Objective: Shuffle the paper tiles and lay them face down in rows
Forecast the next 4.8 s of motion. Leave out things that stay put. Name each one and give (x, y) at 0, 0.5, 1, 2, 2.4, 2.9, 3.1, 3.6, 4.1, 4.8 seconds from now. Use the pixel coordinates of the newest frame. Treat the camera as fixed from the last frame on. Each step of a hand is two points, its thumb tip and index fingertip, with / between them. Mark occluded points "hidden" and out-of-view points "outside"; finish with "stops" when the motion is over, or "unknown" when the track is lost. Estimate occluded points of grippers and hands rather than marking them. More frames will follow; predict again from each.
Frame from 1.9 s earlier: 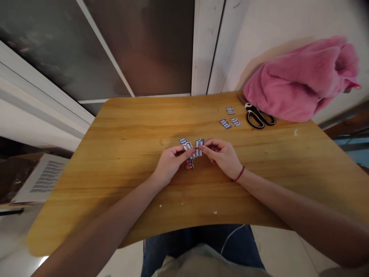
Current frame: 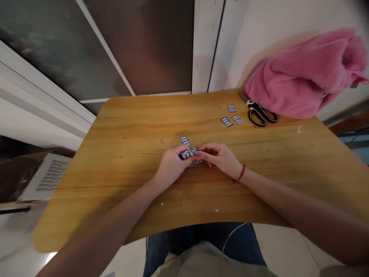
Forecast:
bunch of blue-and-white paper tiles: (190, 154) (189, 145) (191, 144) (192, 154) (191, 154) (193, 154) (192, 153) (192, 146) (191, 153) (182, 148)
left hand: (202, 157)/(190, 160) (193, 146)/(194, 143) (193, 146)/(200, 142) (202, 156)/(195, 160) (201, 157)/(192, 161) (201, 154)/(197, 156) (194, 148)/(195, 149) (195, 148)/(194, 150) (198, 153)/(186, 158) (187, 147)/(181, 148)
right hand: (195, 154)/(196, 157) (203, 139)/(205, 144) (204, 137)/(204, 142) (200, 146)/(201, 149) (197, 153)/(197, 153) (198, 148)/(201, 151) (203, 141)/(204, 143) (204, 139)/(206, 142) (196, 152)/(200, 154) (201, 143)/(201, 147)

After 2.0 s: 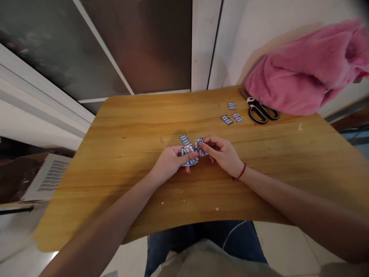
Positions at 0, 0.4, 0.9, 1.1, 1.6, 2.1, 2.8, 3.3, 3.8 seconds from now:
bunch of blue-and-white paper tiles: (192, 152) (190, 153) (192, 153) (191, 152) (191, 145) (190, 151) (182, 146) (177, 142) (173, 140)
left hand: (202, 155)/(194, 158) (200, 156)/(192, 160) (200, 153)/(197, 154) (193, 146)/(195, 148) (195, 146)/(194, 148) (198, 152)/(186, 157) (187, 146)/(181, 147) (181, 142)/(178, 140) (179, 137)/(183, 136)
right hand: (199, 145)/(201, 147) (196, 152)/(197, 152) (198, 147)/(201, 149) (203, 139)/(204, 142) (204, 137)/(206, 141) (196, 151)/(200, 152) (200, 142)/(201, 146) (201, 141)/(203, 145) (203, 139)/(203, 143)

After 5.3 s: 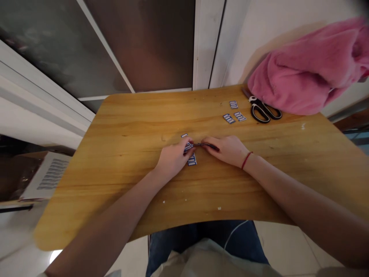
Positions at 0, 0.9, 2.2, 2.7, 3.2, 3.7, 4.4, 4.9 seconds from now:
bunch of blue-and-white paper tiles: (190, 147) (192, 146) (184, 140) (174, 138) (183, 140) (194, 144) (194, 148) (195, 153)
small stack of blue-and-white paper tiles: hidden hidden (253, 122) (248, 128) (252, 130) stops
left hand: (193, 148)/(192, 144) (196, 147)/(194, 143) (192, 140)/(192, 137) (177, 136)/(183, 135) (194, 140)/(199, 131) (198, 140)/(205, 133) (206, 150)/(195, 161) (211, 161)/(203, 165)
right hand: (205, 146)/(202, 144) (201, 148)/(198, 144) (254, 122)/(254, 123) (249, 129)/(252, 125) (203, 142)/(203, 147) (198, 149)/(200, 153) (202, 149)/(204, 158) (202, 151)/(203, 163)

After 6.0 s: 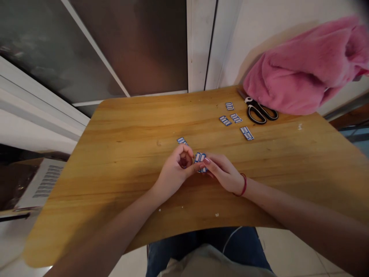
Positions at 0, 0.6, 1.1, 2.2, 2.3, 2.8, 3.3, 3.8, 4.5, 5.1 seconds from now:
bunch of blue-and-white paper tiles: (200, 160) (203, 151) (205, 150) (199, 166) (198, 165) (200, 160) (201, 156) (200, 157) (199, 156) (196, 158)
blue-and-white striped paper tile: (182, 141) (182, 141) (184, 146) (191, 155) (189, 154) (195, 151) (197, 147) (195, 149) (188, 146) hidden
left hand: (207, 165)/(192, 159) (182, 143)/(177, 136) (184, 148)/(182, 144) (200, 160)/(195, 162) (198, 158)/(194, 161) (192, 150)/(191, 154) (193, 150)/(188, 158) (196, 154)/(192, 155) (190, 147)/(185, 151) (195, 163)/(193, 156)
right hand: (202, 158)/(203, 172) (205, 144)/(194, 148) (206, 141)/(197, 148) (197, 157)/(198, 169) (196, 158)/(200, 169) (198, 151)/(198, 165) (201, 148)/(199, 163) (200, 150)/(199, 164) (199, 150)/(201, 165) (196, 163)/(195, 169)

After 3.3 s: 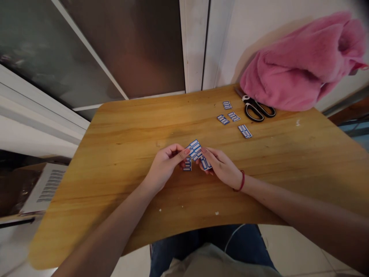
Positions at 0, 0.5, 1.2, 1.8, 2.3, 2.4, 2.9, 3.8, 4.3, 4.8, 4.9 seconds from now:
bunch of blue-and-white paper tiles: (199, 155) (198, 157) (197, 156) (195, 158) (195, 157) (194, 152) (191, 147) (191, 149) (233, 128) (230, 133) (228, 133)
blue-and-white striped paper tile: (194, 147) (193, 149) (186, 145) hidden hidden hidden hidden hidden hidden hidden hidden
left hand: (192, 150)/(186, 158) (194, 153)/(190, 155) (188, 147)/(184, 151) (194, 162)/(192, 155) (194, 158)/(192, 158) (192, 155)/(191, 155) (187, 149)/(187, 150) (188, 150)/(189, 149) (186, 150)/(188, 148) (189, 163)/(188, 153) (187, 167)/(187, 156)
right hand: (200, 148)/(198, 163) (198, 149)/(198, 164) (197, 149)/(200, 164) (195, 162)/(195, 168) (197, 163)/(192, 160) (197, 156)/(194, 156) (196, 149)/(194, 146) (196, 149)/(194, 148) (234, 129)/(233, 125) (232, 135)/(233, 134) (231, 134)/(232, 132)

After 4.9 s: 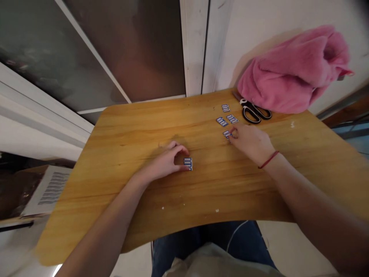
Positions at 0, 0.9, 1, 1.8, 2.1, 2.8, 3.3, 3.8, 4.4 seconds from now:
blue-and-white striped paper tile: (188, 164) (218, 97) (218, 100) hidden hidden hidden hidden hidden hidden
blue-and-white striped paper tile: (225, 109) (225, 109) (225, 109) (225, 109) (225, 109) (225, 109) (228, 105) (233, 114) (233, 113)
left hand: (188, 167)/(188, 157) (215, 103)/(217, 107) (215, 104)/(218, 107) (200, 109)/(201, 112) (180, 103)/(182, 105) (225, 114)/(218, 110) (224, 113)/(227, 105) (230, 122)/(226, 118) (231, 123)/(228, 117)
right hand: (230, 135)/(231, 133) (196, 157)/(191, 155) (195, 157)/(190, 155) (196, 155)/(191, 155) stops

